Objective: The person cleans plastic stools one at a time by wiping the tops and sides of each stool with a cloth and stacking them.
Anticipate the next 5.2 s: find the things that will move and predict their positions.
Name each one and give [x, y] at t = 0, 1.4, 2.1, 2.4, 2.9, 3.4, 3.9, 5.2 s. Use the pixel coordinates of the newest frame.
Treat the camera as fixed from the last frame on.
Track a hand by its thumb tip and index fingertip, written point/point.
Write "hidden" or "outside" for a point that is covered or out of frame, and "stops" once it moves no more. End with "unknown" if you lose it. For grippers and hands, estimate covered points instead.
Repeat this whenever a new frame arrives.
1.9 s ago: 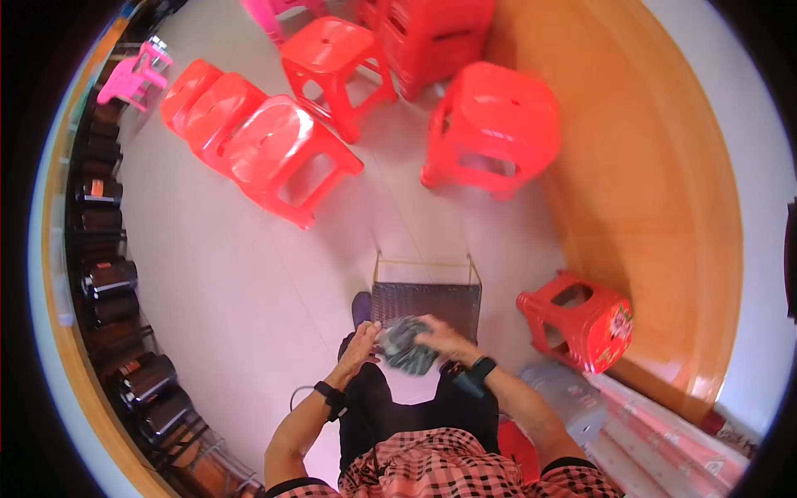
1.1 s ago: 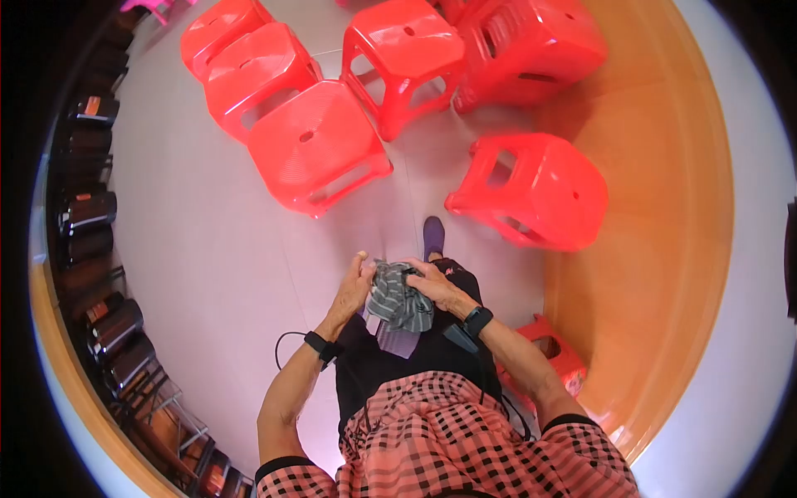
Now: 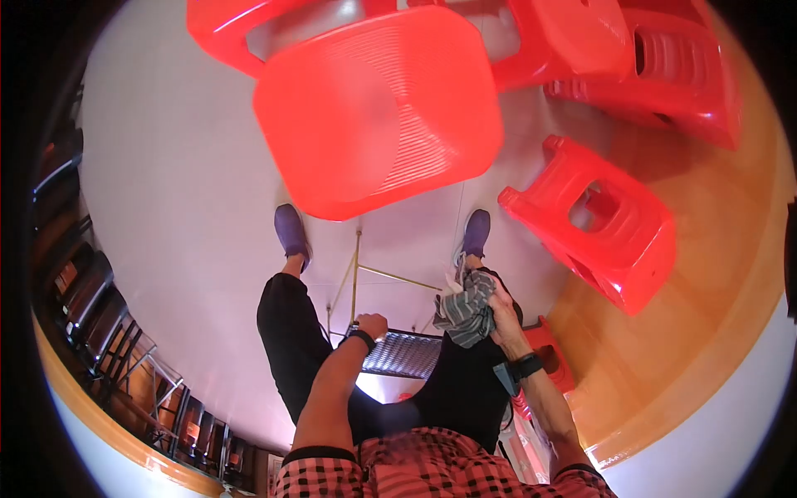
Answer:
grey striped cloth: [466, 308] [499, 124] [497, 135] [458, 185] [444, 213] [383, 64] [476, 88] [557, 174]
red plastic stool: [380, 112] [416, 140] [414, 133] [414, 146] [421, 120] [420, 126] [428, 136] [441, 128]
folding stool with dark woven seat: [401, 352] [395, 254] stops
left hand: [381, 327]/[379, 325] [327, 141]/[339, 155] [336, 145]/[350, 154] [330, 159]/[357, 163] [322, 165]/[357, 168] [319, 156]/[354, 163] [340, 184]/[351, 155] [430, 233]/[449, 199]
right hand: [482, 292]/[477, 273] [501, 145]/[529, 107] [510, 139]/[538, 109] [458, 194]/[492, 159] [472, 211]/[477, 183] [408, 67]/[414, 16] [510, 104]/[521, 64] [569, 195]/[599, 177]

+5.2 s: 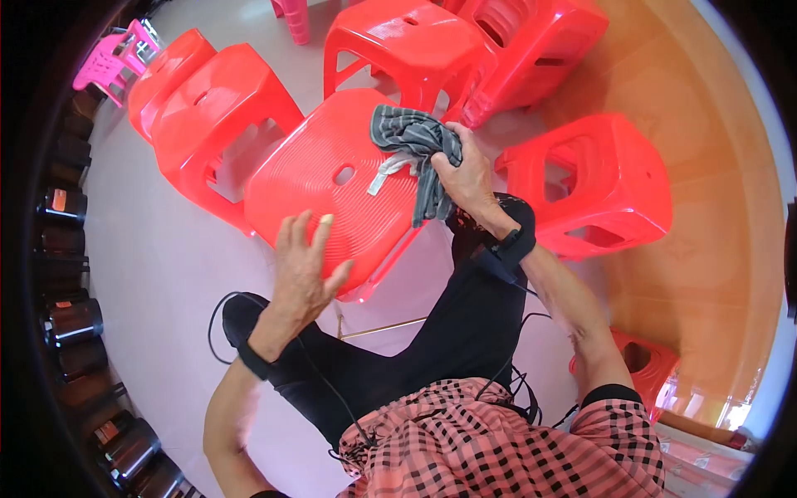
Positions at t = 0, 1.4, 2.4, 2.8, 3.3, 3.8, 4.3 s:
grey striped cloth: [415, 147] [402, 226] [289, 120] [286, 217] [304, 154] [342, 209] [379, 244]
red plastic stool: [339, 193] [301, 187] [286, 210] [286, 210] [286, 222] [294, 226] [289, 252]
left hand: [341, 258]/[326, 213] [287, 239]/[267, 209] [287, 235]/[266, 204] [272, 226]/[254, 199] [237, 270]/[230, 263] [216, 249]/[216, 237] [284, 276]/[263, 237]
right hand: [438, 152]/[451, 121] [398, 220]/[407, 225] [294, 112]/[287, 92] [319, 241]/[297, 211] [324, 148]/[321, 105] [363, 216]/[373, 166] [400, 247]/[393, 201]

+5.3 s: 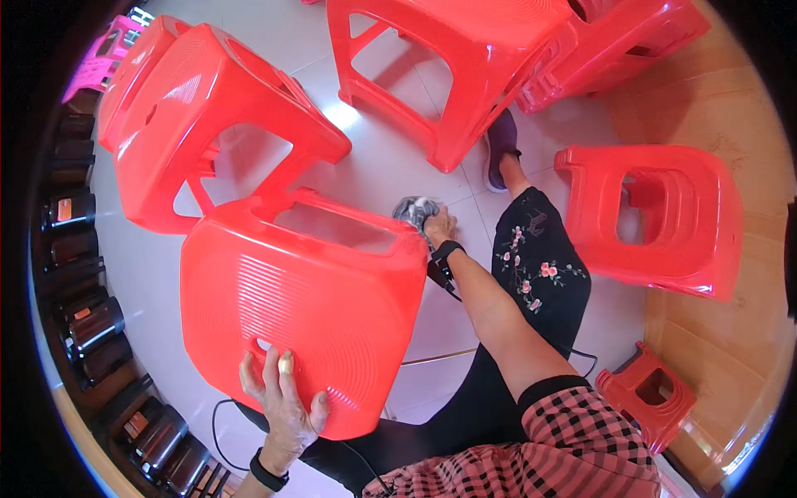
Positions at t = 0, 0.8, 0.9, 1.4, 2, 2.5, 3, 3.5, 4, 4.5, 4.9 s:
grey striped cloth: [417, 214] [440, 261] [439, 294] [409, 256] [409, 301] [433, 241] [433, 263] [476, 298] [410, 390] [288, 282] [367, 185]
red plastic stool: [305, 305] [284, 348] [286, 354] [293, 351] [274, 339] [270, 363] [282, 354] [314, 324] [287, 355] [279, 369] [275, 327]
left hand: [323, 388]/[285, 353] [314, 370]/[278, 341] [314, 371]/[277, 341] [313, 362]/[276, 331] [305, 357]/[268, 324] [267, 387]/[221, 370] [227, 366]/[239, 339] [222, 294]/[228, 270] [205, 314]/[183, 293] [299, 357]/[261, 324] [297, 359]/[261, 322]
right hand: [429, 215]/[439, 208] [439, 231]/[422, 252] [434, 265]/[416, 274] [419, 244]/[437, 211] [405, 281]/[406, 277] [423, 218]/[434, 194] [404, 243]/[391, 211] [470, 274]/[460, 240] [391, 371]/[386, 350] [281, 270]/[275, 208] [370, 173]/[373, 165]

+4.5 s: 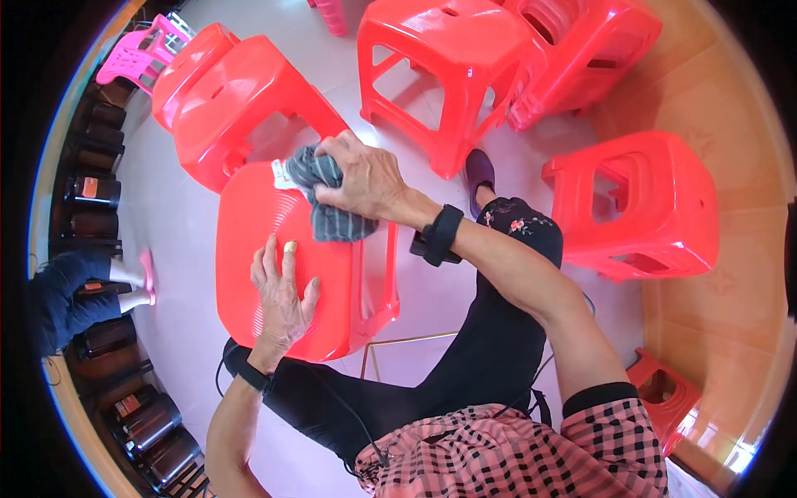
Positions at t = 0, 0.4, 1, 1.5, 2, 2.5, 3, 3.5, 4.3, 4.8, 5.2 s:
grey striped cloth: [324, 197] [382, 176] [392, 260] [403, 265] [401, 188] [317, 165] [217, 259] [314, 202] [221, 321] [288, 169] [275, 332]
red plastic stool: [301, 261] [305, 232] [303, 243] [305, 228] [288, 231] [253, 281] [255, 281] [258, 299] [264, 276] [276, 271] [272, 267]
left hand: [315, 277]/[292, 240] [312, 281]/[291, 242] [310, 274]/[290, 237] [311, 278]/[290, 239] [316, 283]/[293, 242] [316, 273]/[287, 236] [320, 273]/[296, 235] [316, 268]/[288, 233] [216, 279]/[231, 274] [222, 252]/[243, 250] [223, 252]/[245, 247]
right hand: [322, 185]/[325, 147] [384, 166]/[387, 162] [396, 243]/[410, 247] [407, 267]/[410, 263] [401, 172]/[396, 168] [309, 140]/[323, 129] [212, 244]/[196, 232] [325, 217]/[317, 181] [234, 329]/[217, 304] [303, 170]/[295, 140] [312, 360]/[284, 337]

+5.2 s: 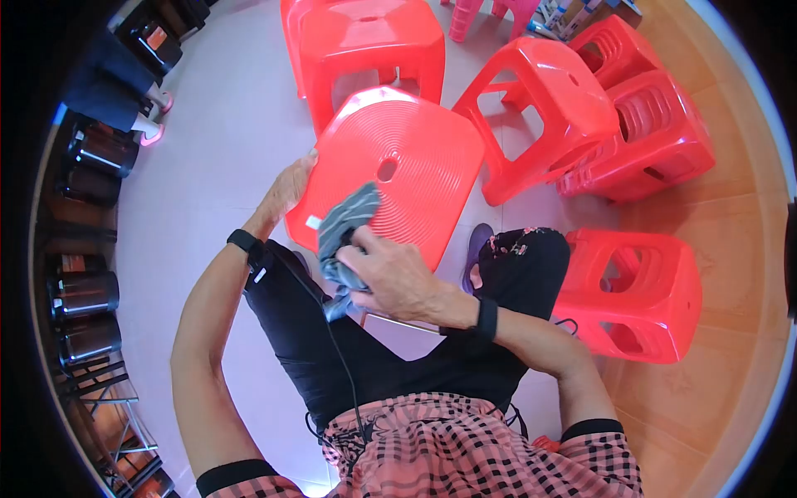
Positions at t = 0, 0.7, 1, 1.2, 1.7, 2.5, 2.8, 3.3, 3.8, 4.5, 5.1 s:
grey striped cloth: [344, 243] [369, 124] [287, 230] [338, 262] [469, 224] [366, 230] [312, 211] [346, 212] [399, 218] [411, 194] [437, 165]
red plastic stool: [389, 181] [370, 199] [382, 175] [390, 178] [398, 192] [313, 196] [258, 199] [208, 215] [182, 289] [178, 318] [178, 318]
red plastic stool: [371, 47] [371, 47] [371, 47] [371, 47] [371, 47] [371, 47] [371, 47] [371, 47] [371, 47] [371, 47] [362, 66]
left hand: [312, 148]/[326, 159] [305, 143]/[326, 167] [265, 125]/[277, 144] [312, 148]/[312, 162] [341, 161]/[345, 176] [255, 181]/[263, 194] [198, 202]/[211, 206] [151, 239]/[163, 234] [140, 331]/[148, 324] [222, 124]/[207, 108] [340, 59]/[347, 73]
right hand: [364, 287]/[353, 251] [364, 109]/[376, 84] [307, 241]/[289, 211] [382, 284]/[362, 256] [482, 225]/[482, 208] [379, 238]/[390, 201] [320, 202]/[328, 179] [352, 194]/[350, 187] [405, 201]/[401, 201] [425, 178]/[419, 179] [455, 155]/[445, 152]

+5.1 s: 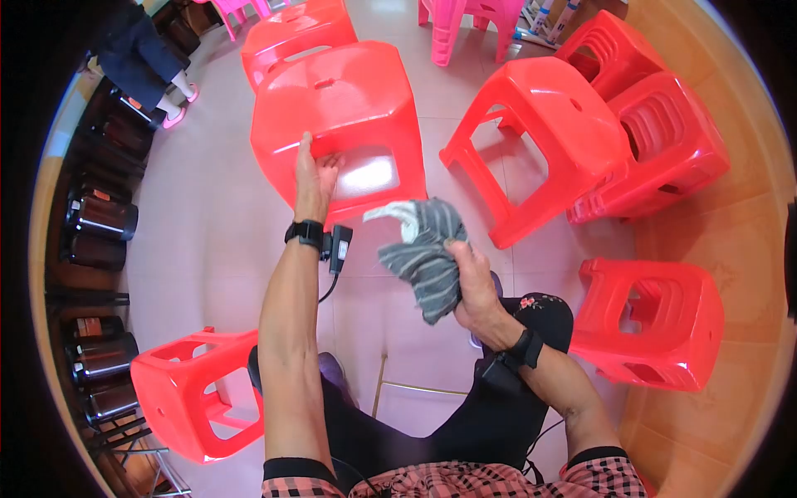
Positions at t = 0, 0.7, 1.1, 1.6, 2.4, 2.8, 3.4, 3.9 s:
grey striped cloth: [426, 255] [432, 235] [423, 225] [283, 231] [279, 201] [328, 170] [349, 276] [346, 311]
red plastic stool: [336, 124] [360, 268] [354, 267] [352, 266] [352, 260] [365, 258] [367, 266] [379, 265]
left hand: [305, 128]/[320, 136] [376, 358]/[375, 347] [275, 255]/[280, 244] [263, 260]/[273, 248] [273, 259]/[290, 261] [272, 258]/[285, 254] [267, 253]/[286, 247] [259, 255]/[242, 233]
right hand: [445, 242]/[434, 235] [432, 254]/[458, 210] [421, 249]/[436, 220] [295, 221]/[278, 190] [277, 199]/[272, 172] [340, 162]/[329, 138] [357, 311]/[346, 274] [374, 310]/[351, 280]

